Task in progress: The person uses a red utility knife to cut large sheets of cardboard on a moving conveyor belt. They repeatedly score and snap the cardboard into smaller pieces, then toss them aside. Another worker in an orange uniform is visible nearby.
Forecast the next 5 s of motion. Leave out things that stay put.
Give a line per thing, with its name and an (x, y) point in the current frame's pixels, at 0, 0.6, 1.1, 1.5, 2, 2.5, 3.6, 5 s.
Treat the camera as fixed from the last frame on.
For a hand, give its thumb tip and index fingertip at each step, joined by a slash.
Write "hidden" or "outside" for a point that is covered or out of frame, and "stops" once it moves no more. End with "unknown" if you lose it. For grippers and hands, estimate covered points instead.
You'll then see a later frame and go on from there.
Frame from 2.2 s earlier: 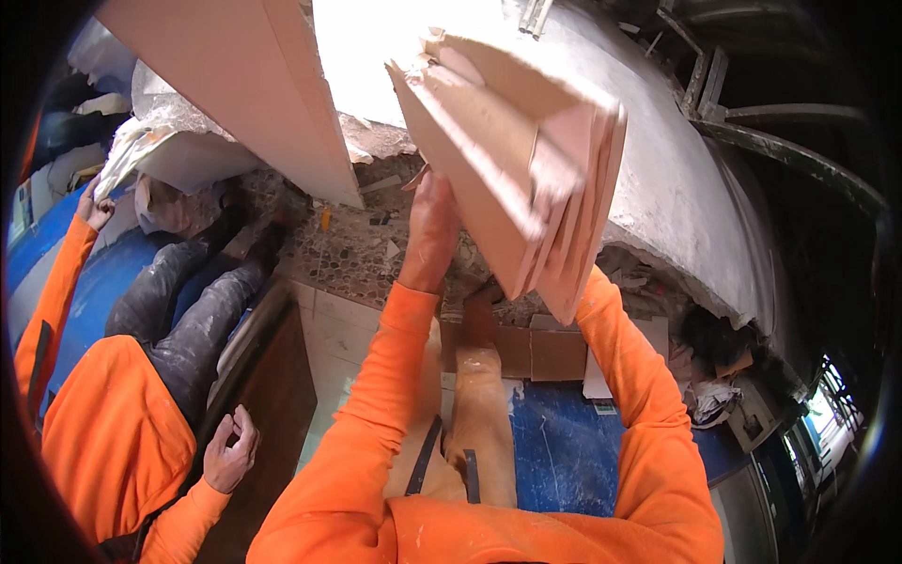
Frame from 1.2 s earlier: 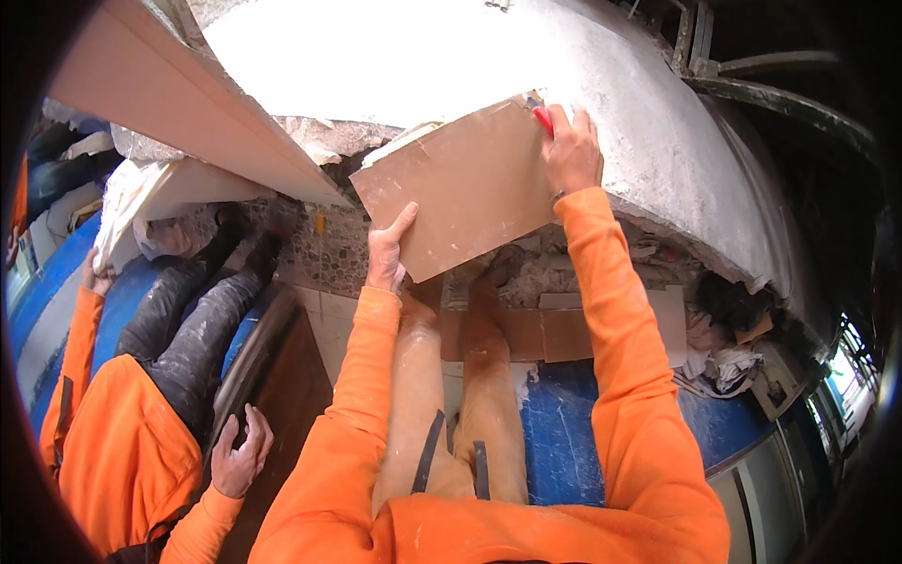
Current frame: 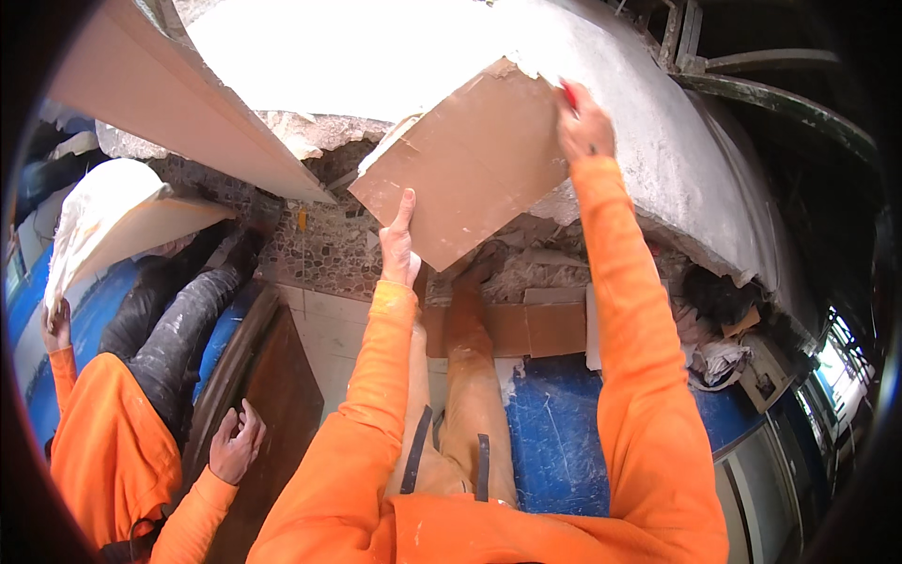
red utility knife: (568, 96) (491, 134) (487, 142) (484, 151) (568, 253) (521, 193) (784, 385) (683, 200)
folded bundle of brown-backed board: (462, 164) (419, 206) (471, 201) (411, 248) (195, 355) (64, 358) (64, 358) hidden
long pale board strip with brown backing: (176, 99) (176, 99) (176, 99) (176, 99) (176, 99) (176, 99) (736, 299) (635, 214)
left hand: (412, 195)/(411, 189) (354, 225)/(389, 198) (392, 227)/(410, 193) (355, 278)/(383, 230) (243, 369)/(332, 325) (165, 355)/(159, 309) (762, 259)/(710, 221) (679, 185)/(653, 172)
right hand: (556, 92)/(563, 90) (467, 134)/(474, 148) (480, 151)/(462, 161) (458, 147)/(439, 140) (573, 226)/(555, 222) (480, 194)/(480, 175) (800, 367)/(798, 361) (680, 210)/(678, 209)

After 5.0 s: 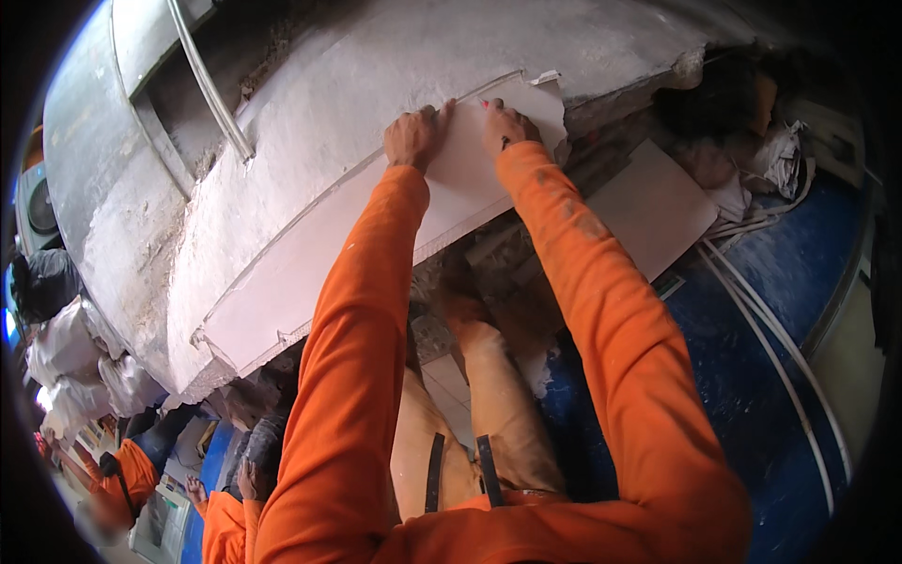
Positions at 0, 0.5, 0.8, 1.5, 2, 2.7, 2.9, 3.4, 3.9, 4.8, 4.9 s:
red utility knife: (488, 104) (481, 103) (503, 146) (581, 97) (597, 84) (609, 165) (586, 169) (600, 190) (555, 222) hidden hidden
long pale board strip with brown backing: (416, 204) (426, 203) (432, 206) (428, 201) (410, 197) (440, 230) (451, 228) (460, 225) (423, 206) (479, 358) (480, 410)
left hand: (453, 108)/(432, 122) (434, 98)/(427, 126) (427, 102)/(423, 125) (430, 88)/(418, 129) (412, 81)/(400, 131) (461, 136)/(447, 166) (471, 142)/(454, 160) (368, 197)/(353, 230) (370, 127)/(342, 151) (284, 115)/(324, 165) (264, 124)/(322, 172)
right hand: (492, 119)/(498, 116) (484, 115)/(491, 114) (505, 156)/(511, 161) (572, 87)/(577, 93) (548, 72)/(575, 114) (594, 148)/(595, 174) (574, 155)/(578, 176) (585, 170)/(584, 193) (554, 205)/(539, 221) (485, 236)/(480, 246) (489, 265)/(482, 280)

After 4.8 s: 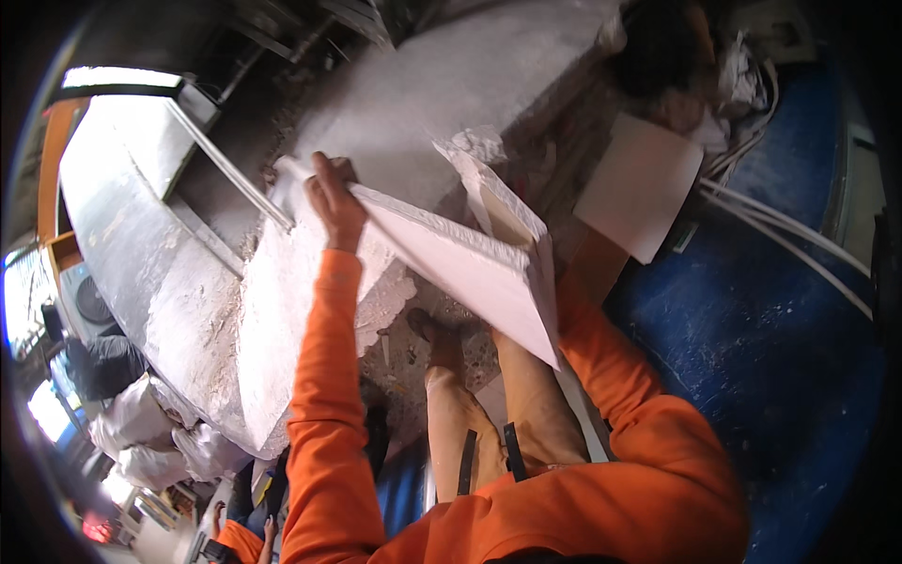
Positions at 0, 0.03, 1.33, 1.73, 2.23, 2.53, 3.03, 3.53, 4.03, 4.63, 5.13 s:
red utility knife: hidden hidden (367, 317) (362, 319) (597, 249) (373, 249) (298, 354) (335, 380) (336, 342) (336, 342) (326, 333)
long pale board strip with brown backing: (472, 261) (473, 271) (368, 257) (377, 250) (381, 246) (374, 286) (342, 369) (333, 351) (344, 318) (347, 309) (349, 299)
left hand: (313, 160)/(347, 189) (304, 162)/(346, 189) (382, 355)/(382, 358) (383, 354)/(387, 356) (381, 351)/(392, 346) (384, 356)/(402, 334) (341, 419)/(348, 375) (364, 418)/(372, 396) (363, 389)/(367, 379) (353, 388)/(362, 381) (353, 384)/(368, 379)
right hand: (463, 197)/(467, 210) (463, 204)/(466, 221) (371, 321)/(377, 312) (371, 320)/(375, 315) (586, 251)/(592, 242) (370, 255)/(363, 245) (303, 362)/(299, 355) (329, 372)/(323, 373) (338, 346)/(339, 336) (344, 341)/(344, 336) (331, 333)/(334, 327)

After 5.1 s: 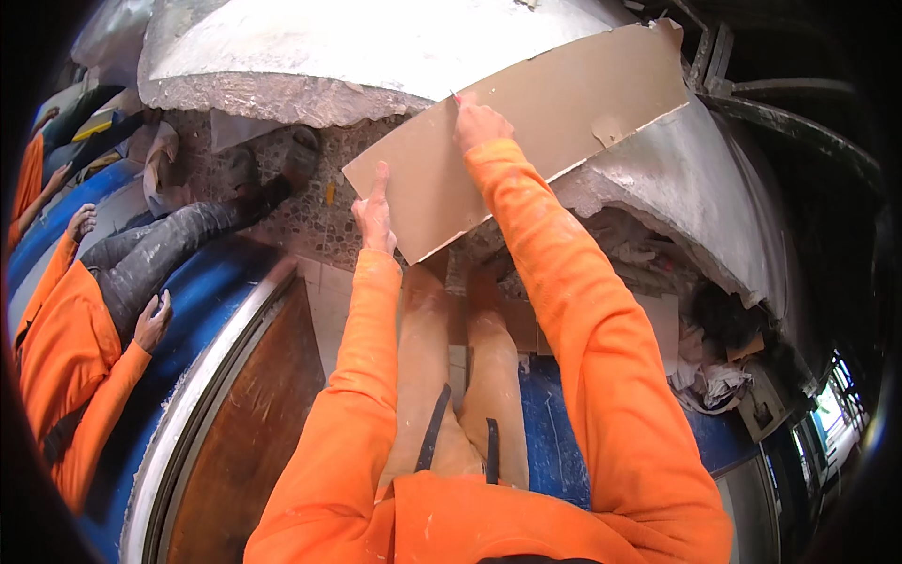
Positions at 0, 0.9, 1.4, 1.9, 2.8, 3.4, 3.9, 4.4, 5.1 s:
red utility knife: (458, 102) (513, 102) (582, 134) (646, 172) (520, 113) (543, 94) (492, 247) (504, 237) (495, 94)
long pale board strip with brown backing: (521, 127) (482, 138) (507, 152) (501, 161) (466, 142) (464, 147) (497, 140) (495, 134) (502, 121)
left hand: (383, 166)/(384, 179) (386, 180)/(397, 170) (356, 168)/(323, 83) (509, 113)/(421, 56) (494, 117)/(451, 90) (472, 172)/(471, 173) (473, 130)/(429, 98) (489, 115)/(448, 69) (469, 100)/(443, 86)
right hand: (467, 111)/(470, 111) (492, 129)/(519, 93) (621, 332)/(652, 172) (608, 183)/(601, 164) (501, 114)/(525, 89) (527, 128)/(548, 106) (472, 221)/(479, 233) (493, 222)/(493, 230) (500, 110)/(510, 107)

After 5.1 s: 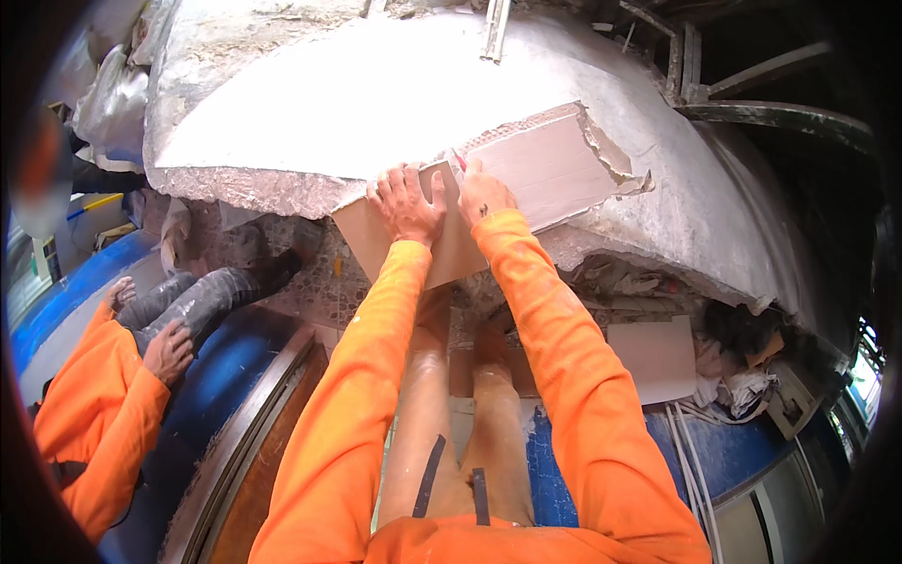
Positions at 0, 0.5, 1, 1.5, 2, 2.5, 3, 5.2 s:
red utility knife: (462, 165) (453, 161) (548, 344) (589, 124) (597, 119) (478, 145) (412, 153) (541, 347)
long pale board strip with brown backing: (472, 190) (483, 185) (478, 196) (467, 205) (442, 212) (389, 235) (362, 252) (55, 176)
left hand: (439, 176)/(415, 165) (428, 171)/(412, 166) (422, 177)/(408, 165) (374, 223)/(373, 228) (339, 239)/(359, 234) (330, 279)/(391, 255) (300, 308)/(318, 279) (149, 226)/(164, 205)
right hand: (469, 181)/(479, 175) (456, 174)/(465, 172) (547, 346)/(552, 347) (584, 126)/(596, 132) (566, 111)/(591, 130) (452, 143)/(472, 162) (387, 163)/(408, 154) (534, 343)/(532, 345)

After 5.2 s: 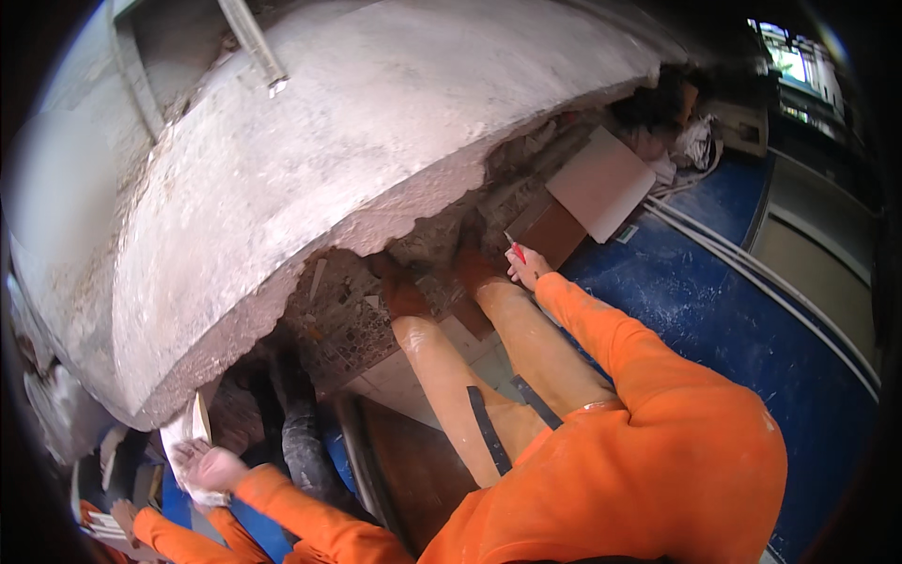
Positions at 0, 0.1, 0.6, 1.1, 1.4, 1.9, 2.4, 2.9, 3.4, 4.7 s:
red utility knife: (517, 252) (524, 260) (603, 250) (611, 227) (670, 228) (663, 306) (413, 364) (403, 154) (337, 138) (529, 334)
pale rectangular board panel: (600, 183) (600, 183) (600, 183) (602, 183) (636, 191) (639, 182) (361, 231) (338, 236) (337, 242) (363, 239)
left hand: (186, 472)/(176, 446) (225, 407)/(222, 387) (390, 388)/(384, 390) (458, 240)/(451, 242) (618, 217)/(613, 230) (593, 203)/(580, 214) (263, 310)/(263, 313) (263, 315)/(258, 345) (286, 155)/(278, 163) (281, 147)/(283, 170)
right hand: (510, 255)/(509, 256) (520, 260)/(519, 261) (591, 244)/(595, 253) (604, 220)/(602, 229) (659, 222)/(657, 231) (641, 298)/(643, 297) (402, 370)/(405, 375) (404, 166)/(405, 159) (348, 154)/(355, 146) (512, 320)/(517, 317)

